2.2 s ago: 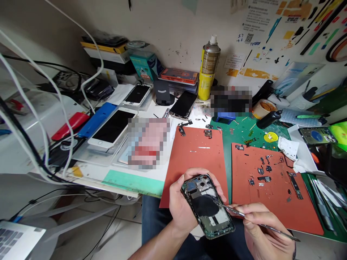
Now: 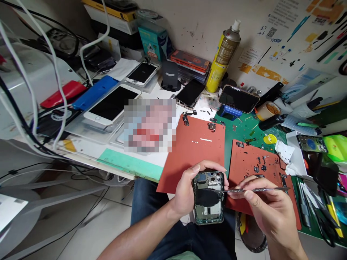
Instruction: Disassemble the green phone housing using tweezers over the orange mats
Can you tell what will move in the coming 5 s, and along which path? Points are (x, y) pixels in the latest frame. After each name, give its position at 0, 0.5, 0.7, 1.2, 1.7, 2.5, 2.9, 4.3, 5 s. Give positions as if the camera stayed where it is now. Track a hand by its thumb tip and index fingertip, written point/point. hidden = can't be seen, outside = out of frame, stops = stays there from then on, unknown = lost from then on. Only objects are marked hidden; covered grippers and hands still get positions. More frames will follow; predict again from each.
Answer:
green phone housing: (209, 198) (211, 200) (210, 201) (211, 201) (212, 200) (213, 201) (210, 194) (209, 189) (209, 187)
slim metal pry tool: (252, 190) (253, 191) (252, 191) (255, 193) (269, 219) (266, 208) (255, 206) (239, 224) (235, 228)
black and copper wireless charging coil: (207, 197) (209, 199) (209, 200) (210, 200) (211, 199) (212, 199) (209, 191) (208, 186) (207, 184)
left hand: (199, 164)/(224, 173) (200, 165)/(225, 175) (202, 165)/(225, 176) (201, 164)/(224, 175) (196, 166)/(221, 177) (198, 162)/(219, 169) (200, 156)/(216, 159) (195, 154)/(212, 153) (192, 155)/(208, 150)
right hand: (246, 193)/(245, 193) (240, 194)/(238, 193) (239, 193)/(237, 193) (242, 196)/(241, 196) (253, 216)/(252, 218) (254, 207)/(251, 208) (250, 205)/(246, 205) (230, 219)/(232, 216) (224, 218)/(227, 217)

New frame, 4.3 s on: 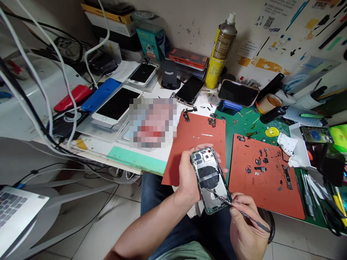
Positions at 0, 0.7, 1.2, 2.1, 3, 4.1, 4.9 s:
slim metal pry tool: (240, 212) (236, 215) (236, 215) (234, 213) (249, 205) (253, 176) (261, 191)
black and copper wireless charging coil: (209, 177) (208, 175) (208, 176) (207, 176) (208, 179) (209, 185) (209, 187)
left hand: (196, 148)/(211, 146) (193, 149)/(207, 144) (191, 150)/(206, 146) (190, 150)/(206, 146) (192, 150)/(209, 149) (199, 152)/(219, 156) (198, 155)/(220, 159)
right hand: (231, 207)/(233, 205) (226, 207)/(228, 205) (227, 207)/(230, 207) (223, 204)/(225, 201) (243, 203)/(243, 199) (247, 174)/(244, 176) (251, 190)/(247, 189)

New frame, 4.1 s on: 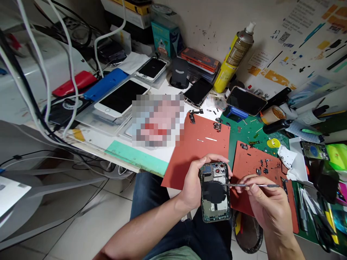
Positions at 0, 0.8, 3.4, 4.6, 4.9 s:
green phone housing: (215, 192) (216, 194) hidden (197, 212) (200, 225)
slim metal pry tool: (253, 186) (264, 203) (240, 176) stops
black and copper wireless charging coil: (214, 192) (214, 195) hidden (204, 232) (204, 234)
right hand: (251, 185)/(247, 185) (255, 201)/(252, 201) (318, 229)/(304, 218) (200, 233)/(201, 220) (203, 232)/(196, 228)

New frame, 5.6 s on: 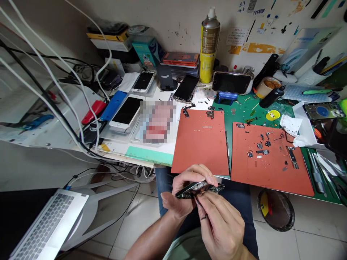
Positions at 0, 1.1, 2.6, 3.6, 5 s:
green phone housing: (198, 189) (198, 188) (199, 192) (195, 190) (204, 207)
black and copper wireless charging coil: (200, 196) (198, 196) (200, 206) (200, 207) (231, 184)
left hand: (148, 198)/(204, 182) (146, 195)/(204, 181) (143, 216)/(204, 189) (141, 204)/(197, 183) (226, 184)/(224, 188)
right hand: (204, 204)/(197, 198) (210, 205)/(198, 199) (206, 207)/(198, 203) (207, 209)/(198, 204) (231, 187)/(227, 183)

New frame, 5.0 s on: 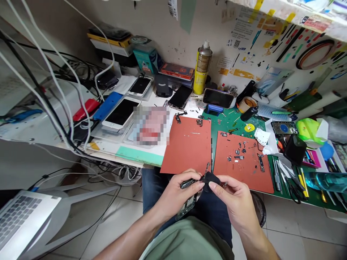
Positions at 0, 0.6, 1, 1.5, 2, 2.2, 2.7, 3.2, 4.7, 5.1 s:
green phone housing: (188, 199) (190, 213) (193, 211) (193, 202) (201, 199) (201, 200) (165, 209) (150, 210) (129, 196) (126, 199)
black and copper wireless charging coil: (210, 181) (216, 202) (217, 196) (216, 193) (220, 189) (224, 191) (230, 147) (197, 141) (168, 137) (168, 137)
left hand: (206, 181)/(205, 184) (214, 190)/(213, 197) (217, 188)/(211, 198) (218, 186)/(213, 197) (225, 183)/(216, 196) (227, 186)/(222, 193) (173, 179)/(181, 182) (157, 179)/(168, 185) (123, 179)/(140, 183) (123, 178)/(141, 182)
right hand: (210, 184)/(207, 181) (221, 203)/(216, 208) (236, 194)/(234, 183) (226, 190)/(223, 177) (229, 189)/(225, 178) (231, 190)/(226, 184) (234, 142)/(234, 140) (195, 134)/(198, 134) (176, 105)/(176, 95) (173, 106)/(172, 97)

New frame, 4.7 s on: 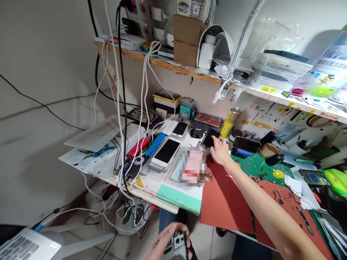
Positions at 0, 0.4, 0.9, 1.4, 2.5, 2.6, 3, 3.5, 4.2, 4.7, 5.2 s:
green phone housing: (178, 250) (177, 254) (175, 258) (176, 256) hidden hidden hidden (177, 225) (177, 225) (205, 235) (239, 248)
right hand: (212, 146)/(211, 137) (212, 147)/(210, 139) (203, 175)/(197, 171) (196, 160)/(192, 152) (196, 197)/(191, 190) (197, 195)/(192, 191) (198, 193)/(194, 193) (197, 194)/(193, 195) (208, 180)/(203, 180) unknown

